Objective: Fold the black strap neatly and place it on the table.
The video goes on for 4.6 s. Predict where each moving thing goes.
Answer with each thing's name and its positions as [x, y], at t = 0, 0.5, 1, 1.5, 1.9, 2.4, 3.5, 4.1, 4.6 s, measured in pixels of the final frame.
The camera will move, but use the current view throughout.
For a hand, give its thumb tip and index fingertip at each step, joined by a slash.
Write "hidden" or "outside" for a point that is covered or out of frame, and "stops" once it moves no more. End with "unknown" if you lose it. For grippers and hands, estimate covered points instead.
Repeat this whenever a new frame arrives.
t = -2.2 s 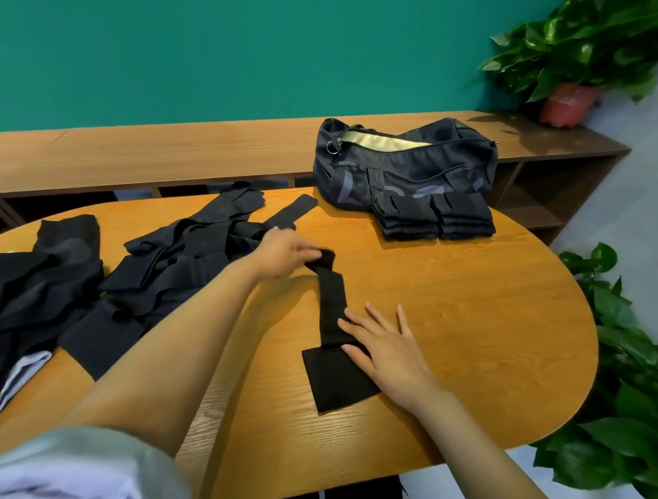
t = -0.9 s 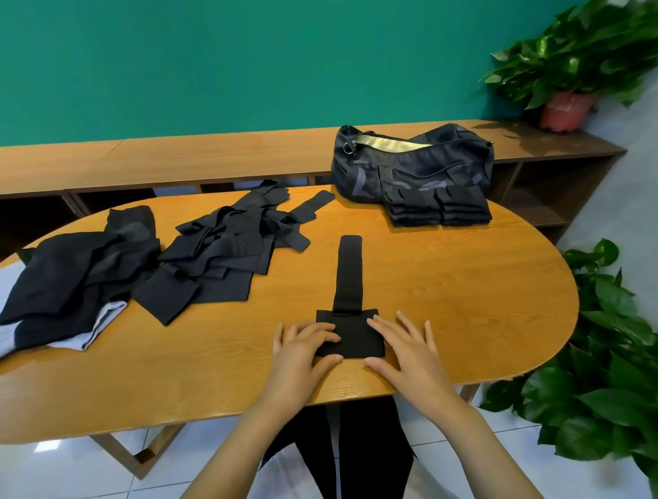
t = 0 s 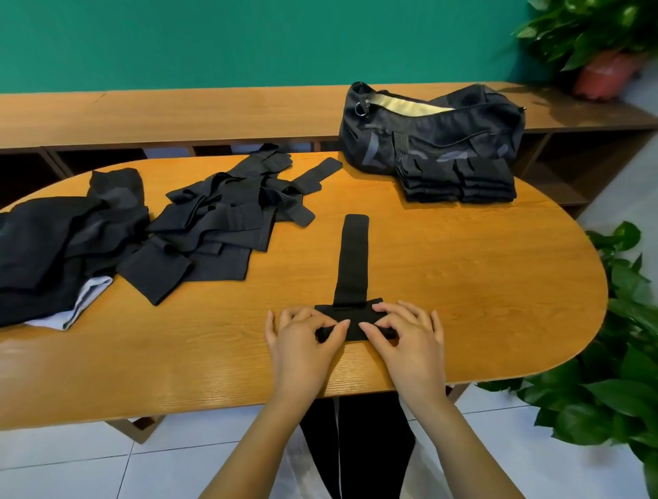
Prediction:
black wrist wrap strap: [351, 311] [353, 312] [355, 310] [354, 308] [358, 302] [359, 293] [356, 278] [354, 278] [353, 283]
left hand: [347, 319]/[343, 327] [343, 317]/[337, 321] [339, 315]/[331, 302] [341, 324]/[338, 311] [336, 300]/[325, 314] [336, 301]/[325, 285] [353, 302]/[352, 291] [350, 295]/[349, 289] [353, 301]/[350, 288]
right hand: [362, 323]/[370, 333] [361, 323]/[373, 333] [360, 330]/[368, 320] [368, 318]/[368, 313] [372, 310]/[382, 308] [377, 308]/[392, 294] [358, 305]/[359, 289] [360, 299]/[362, 291] [366, 294]/[364, 297]

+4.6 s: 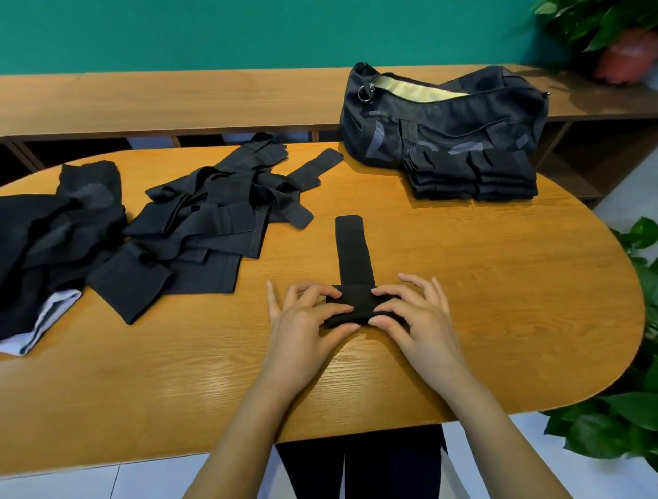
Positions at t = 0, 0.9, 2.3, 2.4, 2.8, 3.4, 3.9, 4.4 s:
black wrist wrap strap: [358, 298] [361, 302] [353, 286] [353, 288] [357, 298] [359, 302] [360, 306] [361, 308]
left hand: [358, 321]/[354, 303] [357, 312]/[353, 303] [343, 304]/[341, 273] [351, 311]/[345, 281] [363, 325]/[354, 294] [367, 327]/[356, 298] [355, 315]/[351, 306] [358, 317]/[351, 300]
right hand: [373, 313]/[370, 314] [371, 312]/[368, 304] [378, 305]/[366, 274] [377, 307]/[363, 279] [366, 320]/[360, 297] [373, 314]/[365, 311] stops

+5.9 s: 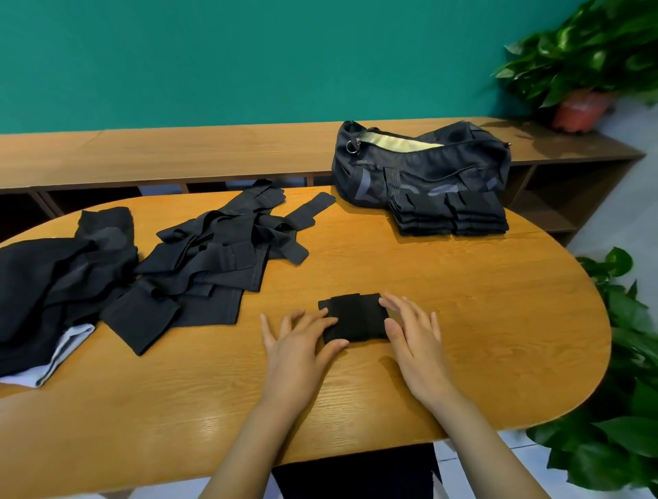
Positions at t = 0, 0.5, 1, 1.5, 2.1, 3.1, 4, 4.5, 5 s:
black wrist wrap strap: [355, 317] [363, 277] [365, 223] [380, 224] [389, 226] stops
black wrist wrap strap: [141, 314] [141, 314] [141, 314] [141, 314] [141, 314] [149, 313] [246, 339] [362, 332] [355, 358]
left hand: [348, 336]/[339, 309] [353, 288]/[348, 274] [318, 257]/[309, 270] [312, 262]/[306, 263] [304, 262]/[305, 259] [230, 255]/[232, 249] [229, 320]/[218, 291] [350, 361]/[346, 344] [354, 400]/[346, 357]
right hand: [393, 316]/[381, 293] [363, 305]/[356, 278] [359, 237]/[361, 224] [369, 239]/[377, 225] [353, 248]/[355, 231] [309, 269]/[314, 248] [317, 289]/[318, 283] [377, 315]/[371, 289] [371, 363]/[364, 331]

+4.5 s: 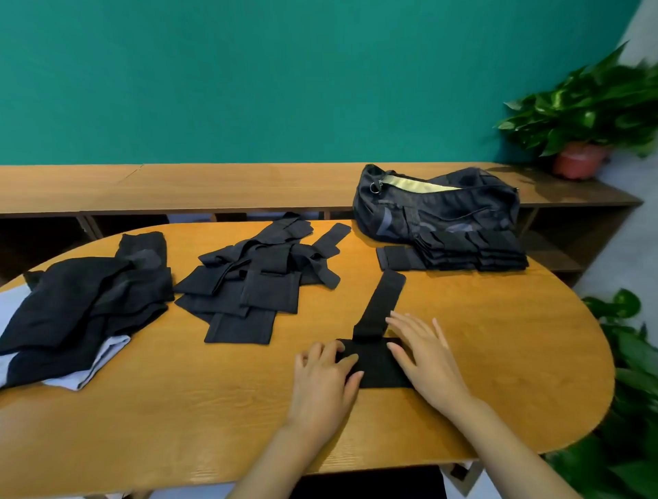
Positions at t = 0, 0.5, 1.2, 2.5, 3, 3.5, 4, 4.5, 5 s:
black wrist wrap strap: [374, 355] [368, 379] [378, 379] [369, 369] [373, 376] [375, 372] stops
left hand: [363, 382]/[359, 366] [367, 417]/[359, 377] [375, 418]/[373, 374] [370, 389]/[363, 384] [369, 394]/[364, 380] [354, 379]/[347, 354] [351, 380]/[357, 368] [368, 394]/[366, 377] [372, 389]/[368, 373]
right hand: [388, 339]/[383, 315] [383, 383]/[376, 354] [393, 361]/[387, 337] [384, 394]/[379, 386] [390, 386]/[383, 384] [402, 385]/[403, 383] [390, 381]/[390, 361] [380, 400]/[375, 378] [386, 384]/[377, 385]

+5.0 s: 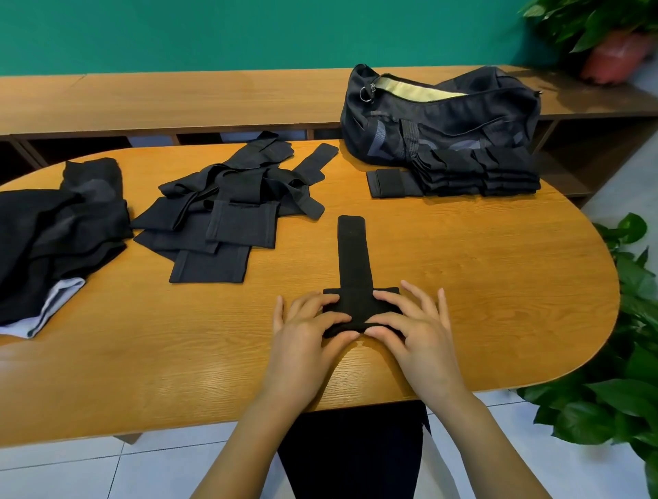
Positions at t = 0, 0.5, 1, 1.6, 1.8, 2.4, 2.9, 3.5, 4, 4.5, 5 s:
black wrist wrap strap: [359, 305] [358, 309] [359, 310] [363, 312] [360, 296] [357, 309] [358, 307] [358, 309] [359, 306] [357, 292] [344, 271]
left hand: [356, 327]/[353, 310] [359, 331]/[351, 308] [353, 329]/[350, 308] [344, 326]/[345, 303] [345, 307]/[337, 307] [361, 332]/[352, 314] [358, 324]/[353, 318] [359, 319]/[350, 314] [353, 312]/[345, 303] [341, 309]/[331, 298] [332, 292]/[307, 269]
right hand: [371, 322]/[362, 322] [374, 322]/[371, 321] [372, 327]/[364, 317] [389, 321]/[379, 312] [386, 307]/[386, 307] [372, 329]/[364, 316] [363, 325]/[362, 320] [364, 326]/[365, 312] [368, 320]/[368, 302] [380, 297]/[378, 295] [373, 274]/[393, 243]

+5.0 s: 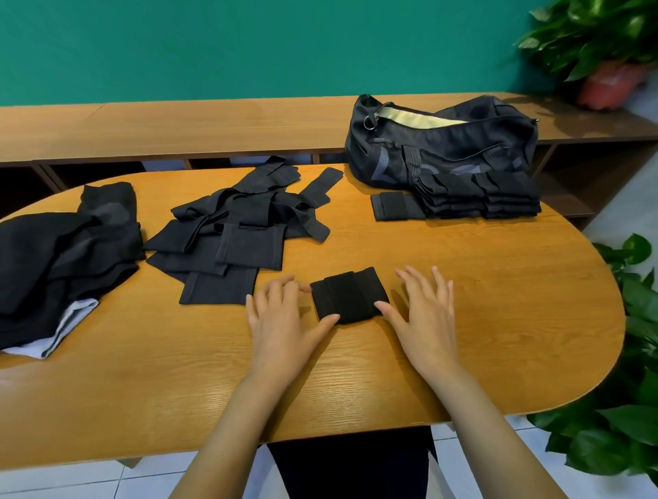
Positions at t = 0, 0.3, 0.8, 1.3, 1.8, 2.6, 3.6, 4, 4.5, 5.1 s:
black wrist wrap strap: [350, 295] [352, 287] [383, 210] [396, 198] [382, 198] [383, 196] [393, 201] stops
black wrist wrap strap: [252, 245] [252, 245] [252, 245] [252, 245] [252, 245] [252, 245] [261, 244] [282, 249] [335, 266] [317, 264]
left hand: [338, 315]/[313, 292] [342, 307]/[337, 283] [321, 252]/[307, 237] [311, 254]/[301, 245] [309, 256]/[301, 251] [309, 258]/[301, 255] [245, 252]/[233, 234] [248, 234]/[243, 212] [259, 228]/[255, 225] [271, 184]/[271, 169]
right hand: [378, 297]/[397, 266] [360, 322]/[356, 311] [374, 247]/[390, 223] [379, 224]/[388, 219] [364, 228]/[367, 215] [363, 204]/[373, 187] [266, 244]/[284, 221] [291, 235]/[293, 230] [356, 251]/[360, 245] [283, 180]/[295, 182]

